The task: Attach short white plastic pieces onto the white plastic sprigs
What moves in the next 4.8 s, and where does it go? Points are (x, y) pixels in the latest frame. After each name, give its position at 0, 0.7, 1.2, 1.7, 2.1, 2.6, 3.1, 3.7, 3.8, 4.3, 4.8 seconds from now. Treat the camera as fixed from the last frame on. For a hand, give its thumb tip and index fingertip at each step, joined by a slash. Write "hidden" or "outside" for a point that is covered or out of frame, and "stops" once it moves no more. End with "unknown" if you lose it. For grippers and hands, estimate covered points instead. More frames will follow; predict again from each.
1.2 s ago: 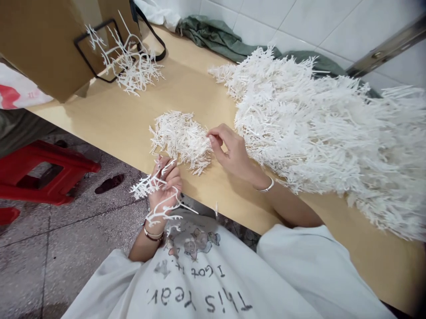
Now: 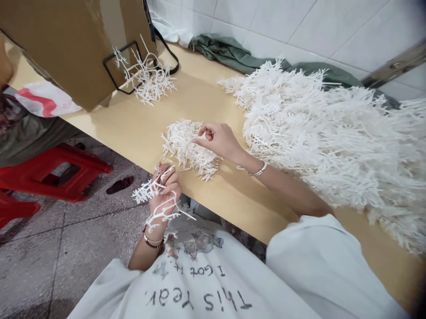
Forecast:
white branching plastic sprig: (162, 197) (175, 207) (181, 210) (193, 210) (198, 200) (198, 208) (184, 217) (191, 211) (191, 209) (170, 213) (178, 215)
left hand: (159, 165)/(158, 175) (178, 167)/(180, 174) (179, 171)/(184, 176) (180, 172)/(188, 176) (189, 186)/(190, 177) (187, 191)/(185, 204) (183, 186)/(182, 200) (188, 184)/(189, 198) (188, 183)/(190, 198) (190, 186)/(178, 204) (191, 182)/(183, 205)
right hand: (191, 139)/(200, 138) (191, 209)/(197, 193) (185, 204)/(183, 184) (191, 197)/(183, 183) (197, 184)/(198, 200) (191, 201)/(204, 209) (197, 187)/(205, 204) (193, 194)/(194, 190) (192, 192)/(191, 188) (194, 190)/(202, 199) (196, 195)/(211, 207)

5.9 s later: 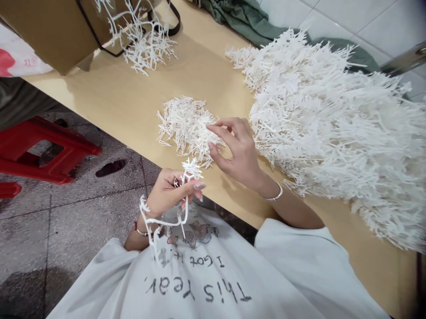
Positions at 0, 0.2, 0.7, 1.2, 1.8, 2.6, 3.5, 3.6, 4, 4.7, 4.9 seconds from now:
white branching plastic sprig: (180, 204) (181, 204) (182, 204) (184, 201) (189, 193) (186, 195) (171, 199) (174, 200) (178, 202) (165, 194) (165, 191)
left hand: (201, 181)/(200, 196) (205, 185)/(201, 200) (210, 186)/(200, 195) (205, 181)/(201, 191) (194, 169)/(196, 174) (190, 163)/(194, 180) (197, 175)/(179, 190) (195, 178)/(178, 191) (195, 178)/(183, 196) (174, 165)/(167, 186) (172, 159)/(167, 180)
right hand: (211, 143)/(204, 127) (203, 174)/(187, 152) (205, 175)/(186, 156) (203, 163)/(193, 163) (201, 163)/(215, 172) (197, 178)/(199, 168) (203, 176)/(217, 190) (206, 177)/(219, 191) (212, 174)/(230, 191) (206, 154)/(219, 167) (207, 140)/(218, 153)

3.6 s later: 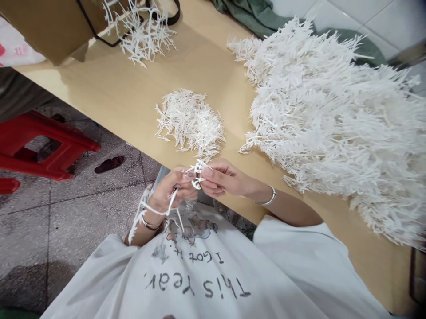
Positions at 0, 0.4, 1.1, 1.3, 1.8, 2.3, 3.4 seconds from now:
white branching plastic sprig: (172, 195) (176, 197) (163, 189) (163, 186) (173, 182) (190, 188) (151, 189)
left hand: (194, 173)/(176, 186) (194, 172)/(182, 191) (172, 160)/(166, 181) (170, 153)/(165, 176) (184, 152)/(173, 170) (196, 154)/(196, 172) (149, 129)/(155, 152)
right hand: (205, 171)/(218, 186) (211, 168)/(229, 186) (206, 148)/(218, 162) (206, 134)/(217, 148) (215, 128)/(216, 133) (207, 155)/(211, 163) (204, 145)/(215, 150)

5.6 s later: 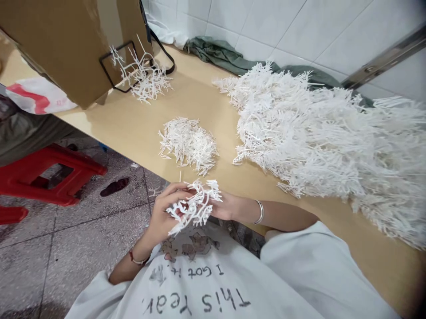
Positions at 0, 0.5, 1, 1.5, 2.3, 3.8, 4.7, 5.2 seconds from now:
white bushy plastic sprig: (194, 204) (195, 191) (193, 190) (188, 205) (187, 207) (184, 196) (189, 193) (183, 195)
left hand: (196, 211)/(196, 200) (192, 195)/(191, 189) (187, 195)/(189, 190) (160, 205)/(176, 175) (193, 189)/(190, 200) (187, 171)/(184, 195) (200, 176)/(197, 181) (194, 178)/(194, 187)
right hand: (184, 193)/(179, 206) (219, 191)/(216, 142) (207, 184)/(209, 180) (197, 192)/(205, 190) (198, 193)/(213, 195) (204, 176)/(219, 183) (207, 171)/(219, 181) (203, 175)/(222, 187)

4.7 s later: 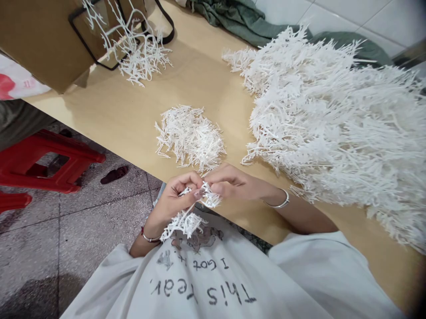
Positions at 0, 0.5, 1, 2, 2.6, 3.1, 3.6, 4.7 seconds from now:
white bushy plastic sprig: (190, 213) (182, 215) (178, 207) (187, 201) (168, 198) (183, 197) (173, 216) (189, 198)
left hand: (204, 190)/(200, 193) (196, 193)/(196, 200) (190, 182)/(184, 192) (199, 181)/(195, 183) (165, 160)/(168, 170) (185, 170)/(184, 181) (189, 194)/(187, 196) (196, 174)/(191, 181)
right hand: (213, 190)/(226, 196) (208, 194)/(230, 205) (211, 181)/(230, 201) (199, 176)/(199, 180) (205, 148)/(211, 152) (195, 183)/(194, 182) (198, 191)/(218, 201) (201, 151)/(217, 149)

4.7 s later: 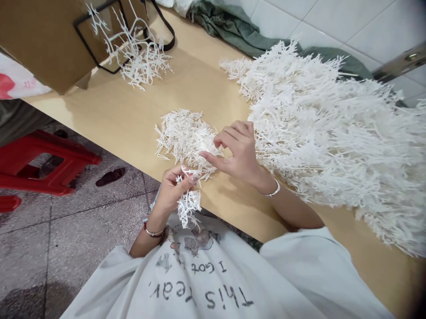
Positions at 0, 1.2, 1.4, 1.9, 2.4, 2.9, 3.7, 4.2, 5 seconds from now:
white bushy plastic sprig: (189, 199) (179, 222) (171, 223) (188, 214) (194, 191) (200, 187) (207, 208) (195, 200) (192, 216)
short white plastic piece: hidden (201, 185) (215, 176) (205, 143) hidden hidden hidden hidden hidden
left hand: (195, 176)/(190, 182) (189, 188)/(183, 201) (163, 177)/(173, 194) (178, 174)/(177, 189) (185, 162)/(182, 175) (197, 183)/(199, 173) (191, 192)/(187, 168) (189, 180)/(189, 184) (195, 187)/(189, 200)
right hand: (201, 153)/(216, 152) (200, 184)/(218, 195) (212, 174)/(230, 187) (205, 146)/(217, 154) (195, 201)/(215, 197) (199, 182)/(196, 166) (198, 187)/(204, 194) (196, 192)/(195, 183) (200, 184)/(202, 200)

